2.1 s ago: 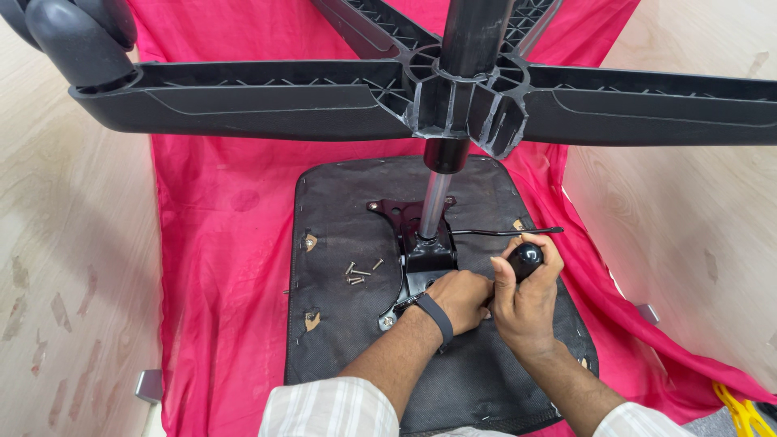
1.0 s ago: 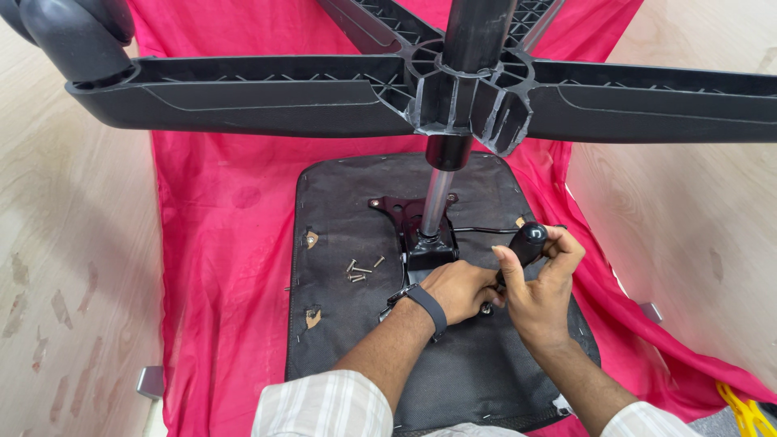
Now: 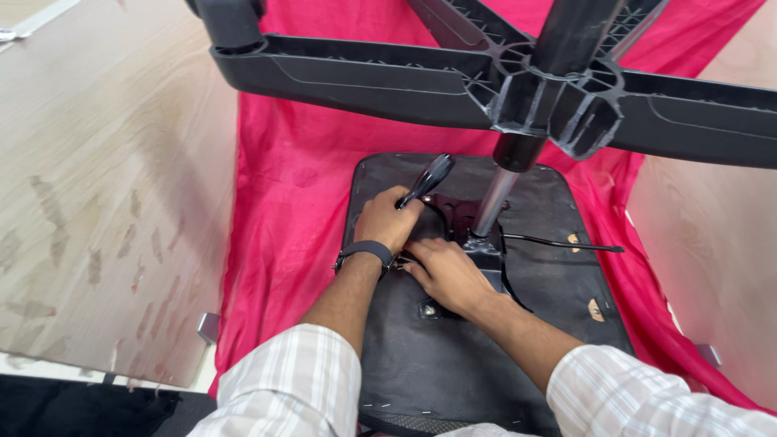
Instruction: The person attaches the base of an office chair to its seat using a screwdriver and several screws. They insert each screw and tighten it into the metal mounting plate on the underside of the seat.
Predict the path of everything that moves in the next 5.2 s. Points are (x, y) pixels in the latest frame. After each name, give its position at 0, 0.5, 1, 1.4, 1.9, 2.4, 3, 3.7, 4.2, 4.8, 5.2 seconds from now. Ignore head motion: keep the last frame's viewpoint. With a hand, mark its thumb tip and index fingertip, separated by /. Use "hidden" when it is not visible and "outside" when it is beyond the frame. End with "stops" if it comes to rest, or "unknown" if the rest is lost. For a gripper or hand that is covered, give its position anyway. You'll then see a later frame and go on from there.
black-handled screwdriver: (419, 188) (391, 224) (388, 219) (385, 216) (383, 223) (386, 227) (388, 226) (467, 197) (558, 174) (548, 176) (547, 173)
silver screw: hidden hidden hidden (427, 251) (526, 190) hidden hidden hidden (508, 195) stops
left hand: (418, 201)/(413, 203) (389, 227)/(380, 237) (386, 224)/(377, 232) (383, 226)/(375, 236) (381, 233)/(381, 238) (387, 238)/(381, 240) (387, 238)/(383, 242) (467, 211)/(475, 186) (491, 230)/(480, 191) (471, 260)/(473, 201) (472, 260)/(470, 204)
right hand: (409, 268)/(407, 254) (411, 278)/(401, 264) (407, 281)/(404, 267) (424, 256)/(421, 245) (524, 194)/(527, 182) (509, 197)/(515, 193) (515, 196)/(515, 187) (505, 188)/(492, 197) (574, 164)/(584, 160) (557, 165)/(568, 154) (557, 159)/(570, 149)

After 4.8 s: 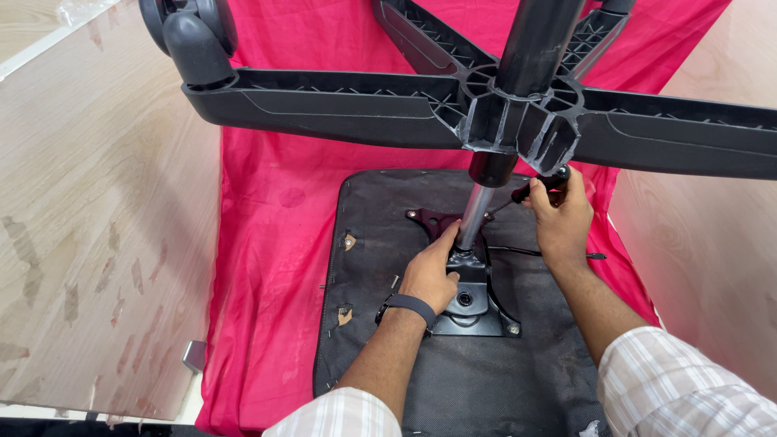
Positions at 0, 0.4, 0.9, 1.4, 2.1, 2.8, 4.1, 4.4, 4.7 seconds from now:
right hand: (536, 181)/(546, 170) (535, 175)/(548, 165) (537, 176)/(551, 170) (528, 181)/(550, 181) (508, 187)/(517, 185) (522, 189)/(528, 178) (516, 188)/(524, 170) (522, 181)/(529, 170) (511, 196)/(523, 174)

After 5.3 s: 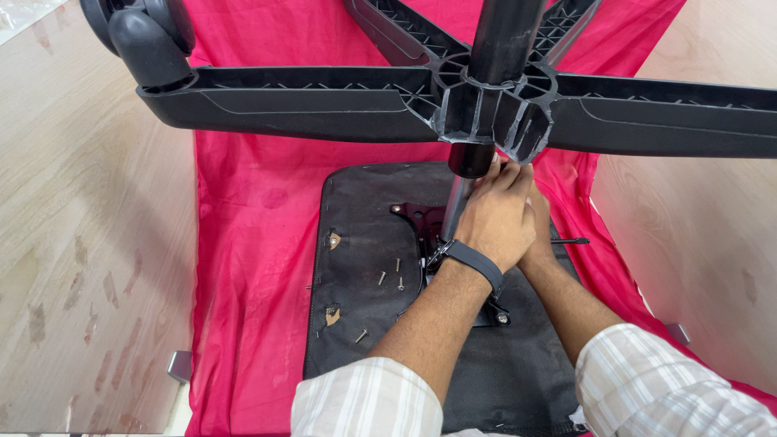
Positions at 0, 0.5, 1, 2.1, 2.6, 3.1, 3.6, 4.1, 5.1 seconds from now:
left hand: (524, 208)/(526, 167) (525, 209)/(519, 169) (518, 217)/(519, 172) (520, 212)/(512, 170) (517, 215)/(502, 169) (519, 224)/(500, 177) (511, 216)/(509, 180) (513, 209)/(503, 173) (478, 201)/(454, 188)
right hand: (489, 194)/(500, 183) (491, 187)/(497, 169) (489, 191)/(506, 179) (492, 194)/(503, 166) (491, 200)/(508, 157) (478, 200)/(497, 170) (482, 198)/(504, 185) (482, 207)/(497, 175) (480, 194)/(486, 176)

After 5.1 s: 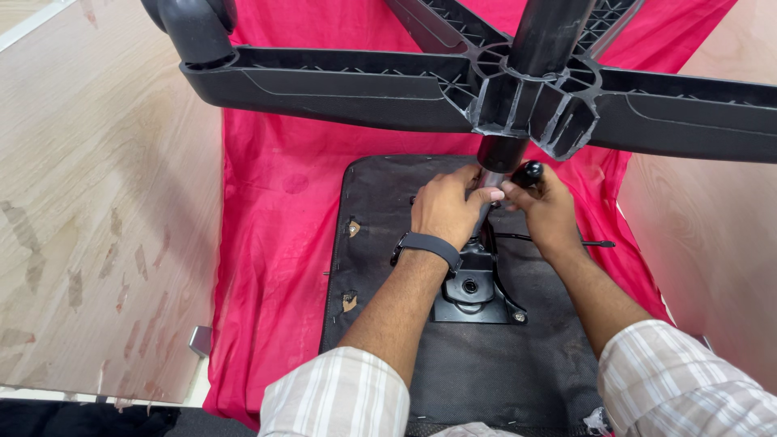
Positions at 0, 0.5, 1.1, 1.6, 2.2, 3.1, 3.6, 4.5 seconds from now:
black-handled screwdriver: (522, 180) (538, 180) (542, 207) (557, 200) (520, 225) (513, 257) stops
silver screw: hidden hidden hidden hidden (407, 256) (423, 293) (424, 297) hidden
left hand: (506, 192)/(481, 178) (487, 211)/(484, 180) (483, 210)/(480, 178) (409, 256)/(400, 240) (407, 256)/(406, 247) (428, 294)/(428, 288) (430, 299)/(429, 290) (427, 310)/(423, 302)
right hand: (507, 186)/(513, 167) (520, 170)/(542, 168) (535, 188)/(549, 197) (567, 183)/(572, 194) (499, 231)/(514, 217) (501, 309)/(523, 273) (495, 315)/(507, 282) (491, 308)/(507, 284)

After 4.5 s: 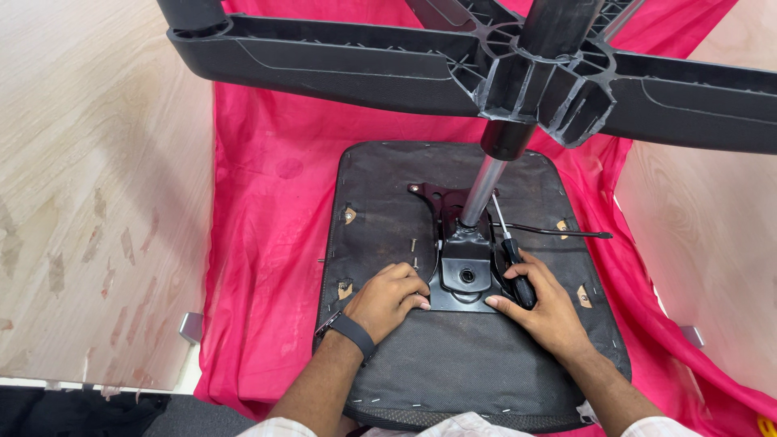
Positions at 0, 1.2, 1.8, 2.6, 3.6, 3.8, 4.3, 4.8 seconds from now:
black-handled screwdriver: (512, 254) (527, 252) (530, 253) stops
left hand: (427, 303)/(423, 295) (513, 313)/(517, 307) (508, 308)/(526, 299) (521, 312)/(539, 300) (521, 309)/(526, 305) (514, 306)/(521, 301) (469, 328)/(488, 312) (432, 304)/(424, 299)
right hand: (491, 301)/(508, 278) (528, 283)/(531, 271) (531, 283)/(531, 272) (542, 284)/(551, 262) stops

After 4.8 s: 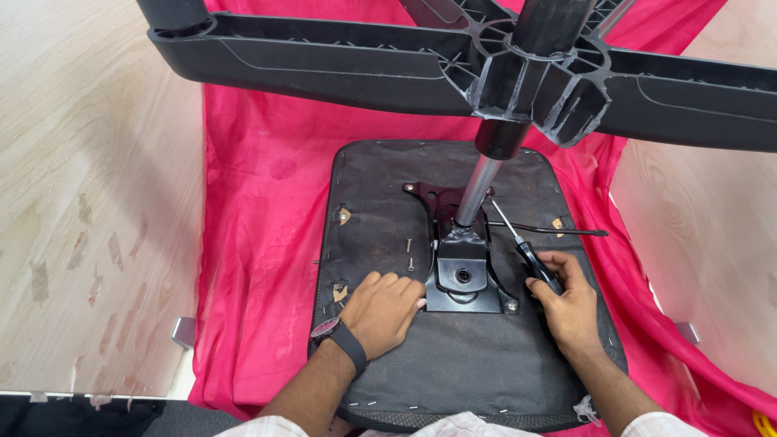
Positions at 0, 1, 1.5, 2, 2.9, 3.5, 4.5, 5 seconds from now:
black-handled screwdriver: (528, 252) (527, 253) (518, 263) (516, 267) (541, 259) (544, 244) (396, 268) (402, 257)
silver screw: hidden hidden hidden hidden (368, 266) (391, 292) stops
left hand: (423, 305)/(415, 299) (422, 304)/(412, 300) (418, 303)/(413, 295) (418, 303)/(412, 300) (380, 261)/(379, 246) (369, 274)/(361, 248) (338, 289)/(333, 271) (347, 284)/(346, 269)
right hand: (530, 282)/(540, 258) (529, 281)/(540, 258) (499, 287)/(521, 276) (502, 291)/(522, 276) (529, 274)/(536, 262) (528, 252)/(538, 250) (407, 295)/(412, 270) (412, 275)/(422, 252)

